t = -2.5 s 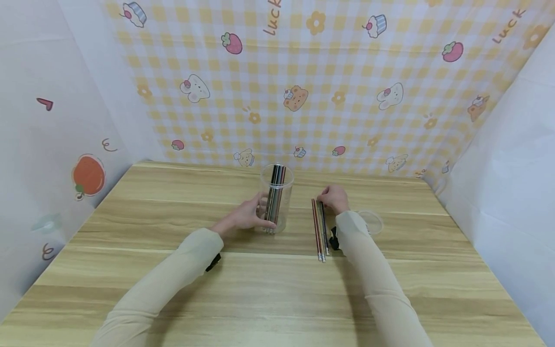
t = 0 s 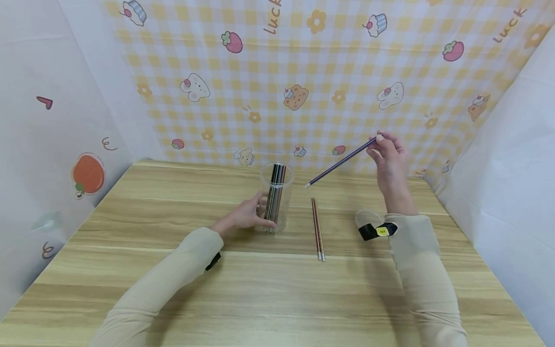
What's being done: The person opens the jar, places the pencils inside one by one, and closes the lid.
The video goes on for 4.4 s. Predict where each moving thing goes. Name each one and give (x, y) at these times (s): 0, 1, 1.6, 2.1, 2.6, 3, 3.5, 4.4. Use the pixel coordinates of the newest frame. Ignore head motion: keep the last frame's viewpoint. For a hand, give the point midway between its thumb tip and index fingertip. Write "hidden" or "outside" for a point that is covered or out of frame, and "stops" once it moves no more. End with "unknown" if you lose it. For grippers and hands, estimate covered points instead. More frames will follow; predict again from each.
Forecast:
purple pencil: (343, 161) (306, 161) (283, 178) (278, 191) hidden hidden hidden hidden
right hand: (376, 133) (338, 134) (303, 151) (290, 165) (281, 171) (281, 173) (300, 161) (312, 195)

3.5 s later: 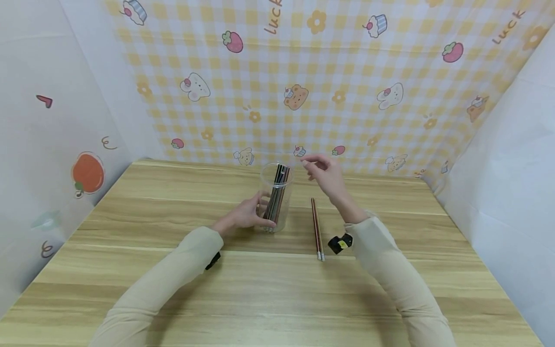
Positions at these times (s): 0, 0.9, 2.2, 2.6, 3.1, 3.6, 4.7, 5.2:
yellow pencil: (319, 229) (319, 229) (319, 230) (321, 232) (323, 228) (327, 213) (324, 191) (330, 180)
right hand: (301, 161) (312, 196) (310, 204) (308, 207) (315, 197) (326, 178) (335, 152) (344, 140)

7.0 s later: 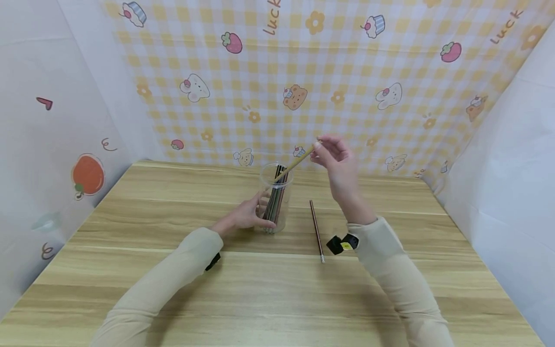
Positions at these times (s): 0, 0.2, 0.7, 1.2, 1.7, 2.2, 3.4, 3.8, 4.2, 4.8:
yellow pencil: (289, 169) (281, 174) (276, 187) (275, 193) (275, 193) (275, 188) (274, 194) stops
right hand: (313, 141) (300, 146) (284, 157) (279, 162) (277, 160) (281, 153) (278, 164) (278, 163) (303, 153) (308, 188)

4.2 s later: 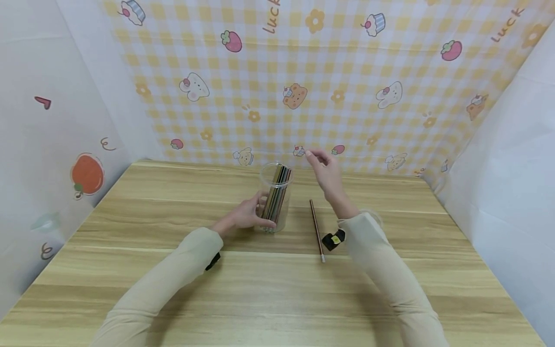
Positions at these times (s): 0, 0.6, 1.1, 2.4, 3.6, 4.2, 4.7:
red pencil: (317, 230) (317, 230) (317, 231) (319, 229) (319, 191) (326, 168) (318, 152)
right hand: (303, 153) (308, 188) (308, 202) (310, 197) (329, 157) (347, 131) (349, 126)

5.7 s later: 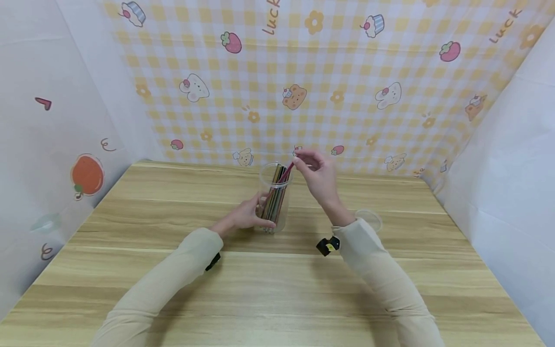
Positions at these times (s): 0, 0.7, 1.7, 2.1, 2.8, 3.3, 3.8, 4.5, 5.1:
red pencil: (278, 187) (275, 194) (275, 195) (276, 196) (275, 195) (275, 196) (274, 197) hidden hidden
right hand: (292, 156) (279, 166) (280, 163) (281, 165) (280, 165) (280, 167) (277, 171) (292, 156) (328, 155)

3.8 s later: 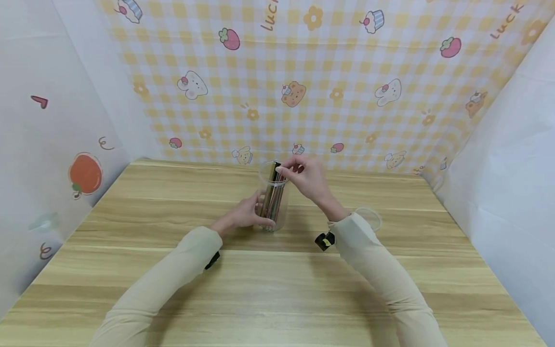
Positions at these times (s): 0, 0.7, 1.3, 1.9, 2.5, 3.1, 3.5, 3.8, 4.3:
right hand: (276, 169) (292, 154) (327, 153) (364, 181) (374, 204) (373, 221) (369, 221) (369, 221) (371, 213)

